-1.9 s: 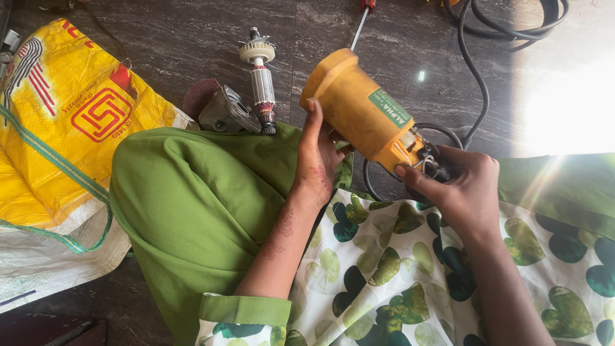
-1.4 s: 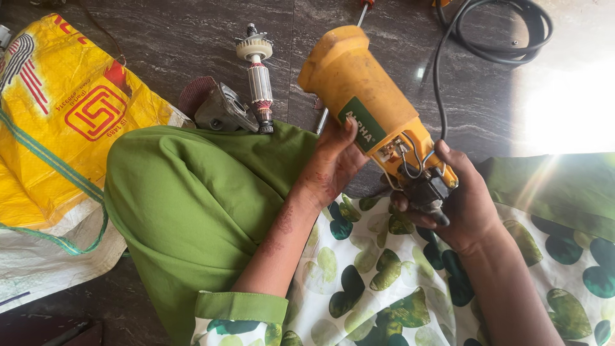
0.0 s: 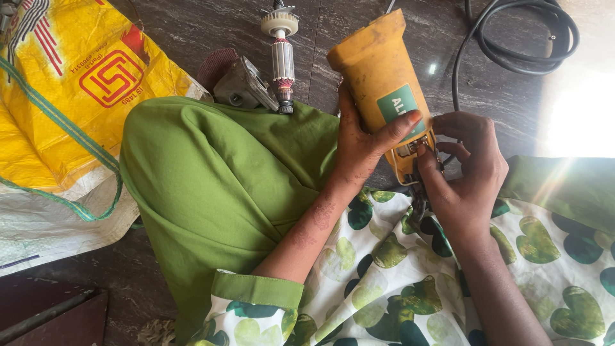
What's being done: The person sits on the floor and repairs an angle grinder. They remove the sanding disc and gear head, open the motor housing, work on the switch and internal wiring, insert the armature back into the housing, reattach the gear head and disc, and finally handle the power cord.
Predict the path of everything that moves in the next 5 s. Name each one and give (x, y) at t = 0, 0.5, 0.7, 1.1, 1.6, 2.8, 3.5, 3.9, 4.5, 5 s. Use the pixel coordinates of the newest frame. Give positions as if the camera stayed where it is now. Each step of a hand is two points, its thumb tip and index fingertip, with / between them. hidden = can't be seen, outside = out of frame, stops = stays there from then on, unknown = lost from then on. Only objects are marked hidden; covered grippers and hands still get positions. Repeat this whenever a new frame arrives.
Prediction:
yellow grinder motor housing: (382, 88) (390, 91) (393, 91) (386, 89) (382, 88) (403, 67) (344, 58) (324, 71) (335, 68) (404, 73)
black power cord: (511, 40) (511, 40) (511, 40) (511, 40) (511, 40) (511, 40) (508, 57) (507, 49) (520, 45) (520, 45)
left hand: (412, 118)/(369, 70) (419, 125)/(372, 67) (419, 128)/(373, 67) (410, 122)/(368, 68) (406, 119)/(362, 70) (386, 104)/(364, 70) (373, 92)/(355, 66) (367, 93)/(337, 70) (376, 98)/(350, 79) (404, 117)/(384, 92)
right hand: (425, 147)/(447, 122) (420, 158)/(447, 117) (421, 160)/(454, 115) (416, 156)/(433, 118) (414, 153)/(432, 115) (459, 149)/(435, 137) (416, 160)/(407, 135) (468, 121)/(536, 82) (403, 160)/(443, 95) (448, 131)/(429, 133)

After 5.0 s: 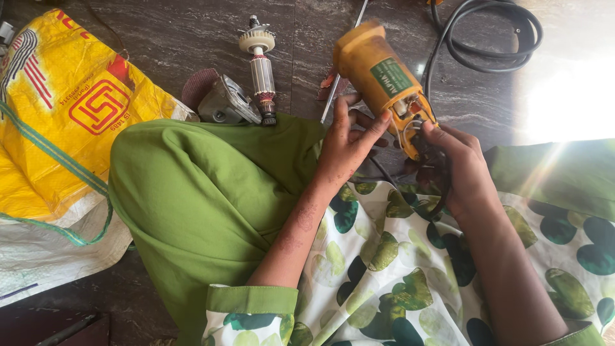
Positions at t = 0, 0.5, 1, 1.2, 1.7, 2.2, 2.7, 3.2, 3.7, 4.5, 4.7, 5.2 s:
yellow grinder motor housing: (381, 77) (387, 80) (409, 73) (405, 72) (404, 73) (393, 67) (390, 69) (400, 90) (329, 95) (302, 87) (293, 86) (402, 127)
black power cord: (483, 40) (483, 40) (483, 40) (483, 40) (483, 40) (483, 40) (483, 40) (483, 40) (483, 40) (475, 58) (525, 51) (530, 16)
left hand: (385, 118)/(366, 96) (401, 145)/(407, 118) (405, 132)/(401, 105) (392, 122)/(389, 100) (408, 139)/(410, 117) (405, 149)/(408, 127) (402, 148)/(405, 130) (369, 107)/(362, 88) (332, 101)/(333, 89) (315, 104)/(312, 71) (311, 104)/(297, 68) (407, 163)/(378, 99)
right hand: (429, 128)/(412, 132) (435, 122)/(411, 131) (456, 118)/(415, 128) (454, 120)/(406, 132) (446, 127)/(406, 139) (449, 120)/(393, 141) (434, 114)/(400, 140) (425, 132)/(412, 160) (360, 185)/(384, 145) (505, 112)/(521, 101) (592, 92)/outside (467, 113)/(457, 82)

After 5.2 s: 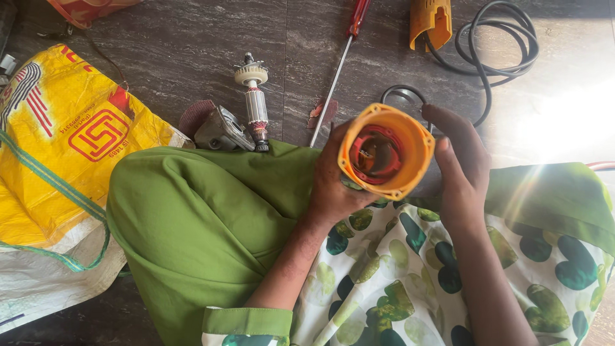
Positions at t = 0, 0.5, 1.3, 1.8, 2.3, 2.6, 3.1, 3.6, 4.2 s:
yellow grinder motor housing: (386, 152) (405, 161) (386, 159) (395, 164) (392, 161) (392, 161) (453, 123) (481, 102) (478, 105)
motor armature with white fan: (256, 104) (256, 104) (256, 104) (256, 104) (256, 104) (256, 104) (256, 104) (254, 81) (275, 83)
left hand: (392, 186)/(364, 127) (399, 192)/(383, 128) (385, 167)/(366, 113) (393, 173)/(377, 119) (392, 172)/(376, 118) (395, 177)/(380, 119) (368, 150)/(330, 99) (302, 106)/(264, 66) (292, 104)/(249, 66)
right hand: (443, 140)/(433, 112) (442, 160)/(413, 133) (424, 144)/(404, 122) (394, 189)/(395, 167) (389, 179)/(387, 148) (398, 164)/(397, 140) (489, 127)/(482, 126) (452, 123)/(450, 118) (416, 142)/(414, 132)

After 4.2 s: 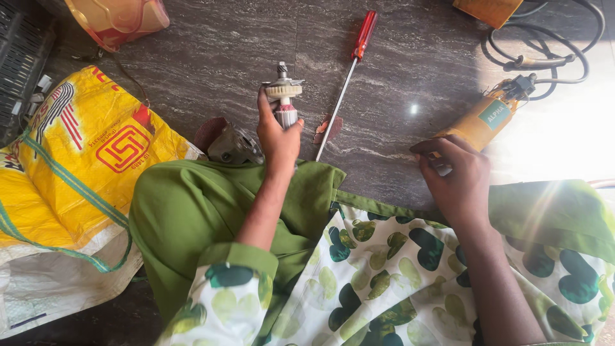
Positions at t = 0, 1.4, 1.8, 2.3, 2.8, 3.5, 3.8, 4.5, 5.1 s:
motor armature with white fan: (284, 101) (348, 141) (360, 141) (374, 148) (375, 150) (365, 146) (353, 145) (341, 155) (339, 153)
left hand: (300, 120)/(261, 85) (367, 159)/(354, 143) (374, 162)/(360, 144) (381, 169)/(370, 149) (381, 168)/(369, 148) (375, 164)/(361, 138) (360, 145)/(365, 145) (348, 137)/(354, 146) (351, 142)/(350, 148)
right hand: (419, 158)/(418, 148) (387, 183)/(390, 158) (407, 184)/(400, 206) (427, 167)/(405, 182) (469, 157)/(444, 193) (449, 156)/(423, 180) (384, 178)/(390, 171) (366, 202)/(375, 186) (443, 167)/(480, 132)

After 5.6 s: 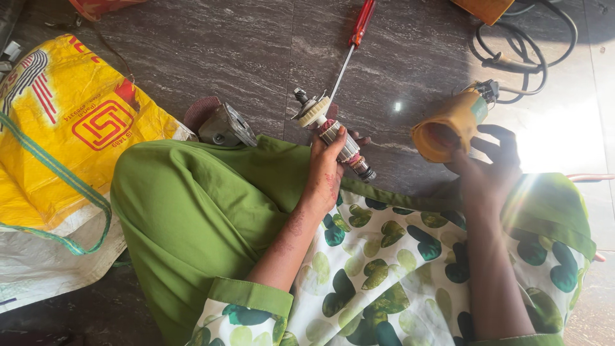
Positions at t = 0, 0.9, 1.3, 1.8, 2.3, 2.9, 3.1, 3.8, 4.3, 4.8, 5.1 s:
yellow grinder motor housing: (450, 125) (448, 128) (438, 125) (419, 123) (416, 122) (412, 120) (417, 123) (411, 122) (417, 123) (410, 124) (404, 132)
motor armature with white fan: (334, 136) (361, 150) (382, 193) (388, 196) (384, 191) (383, 191) (391, 205) (404, 226) (388, 212) stops
left hand: (342, 130)/(336, 114) (365, 148)/(371, 141) (382, 188)/(402, 197) (386, 190)/(402, 201) (382, 179)/(400, 194) (382, 180)/(398, 190) (393, 208)/(406, 201) (408, 224)/(428, 211) (396, 206)/(410, 191) (409, 207)/(408, 180) (407, 212)/(410, 181)
right hand: (457, 147)/(485, 131) (464, 150)/(471, 134) (448, 148)/(460, 134) (429, 156)/(444, 134) (423, 162)/(438, 133) (425, 162)/(430, 132) (437, 164)/(440, 129) (415, 159)/(436, 132) (427, 157)/(440, 132) (420, 163)/(432, 137) (420, 168)/(428, 142)

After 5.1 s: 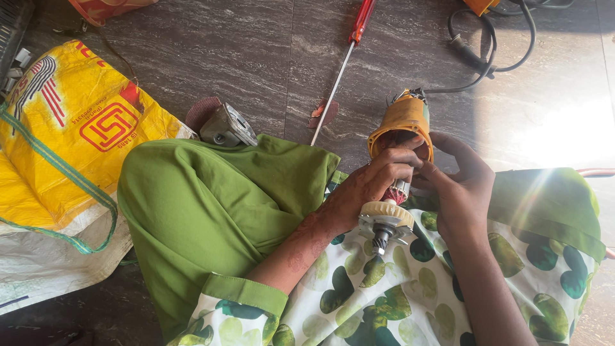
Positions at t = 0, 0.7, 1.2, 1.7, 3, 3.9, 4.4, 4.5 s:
motor armature with white fan: (389, 204) (394, 195) (405, 183) (405, 171) (405, 164) (402, 160) (396, 149) (389, 144)
left hand: (409, 208)/(411, 177) (407, 192)/(405, 169) (405, 175)/(414, 156) (406, 165)/(409, 139) (388, 166)/(408, 130) (384, 178)/(408, 107) (395, 173)/(394, 109) (392, 169)/(388, 105)
right hand: (422, 164)/(431, 137) (422, 166)/(431, 142) (428, 157)/(435, 136) (429, 155)/(436, 133) (424, 159)/(431, 138) (428, 159)/(433, 139) (437, 161)/(429, 132) (431, 163)/(426, 130)

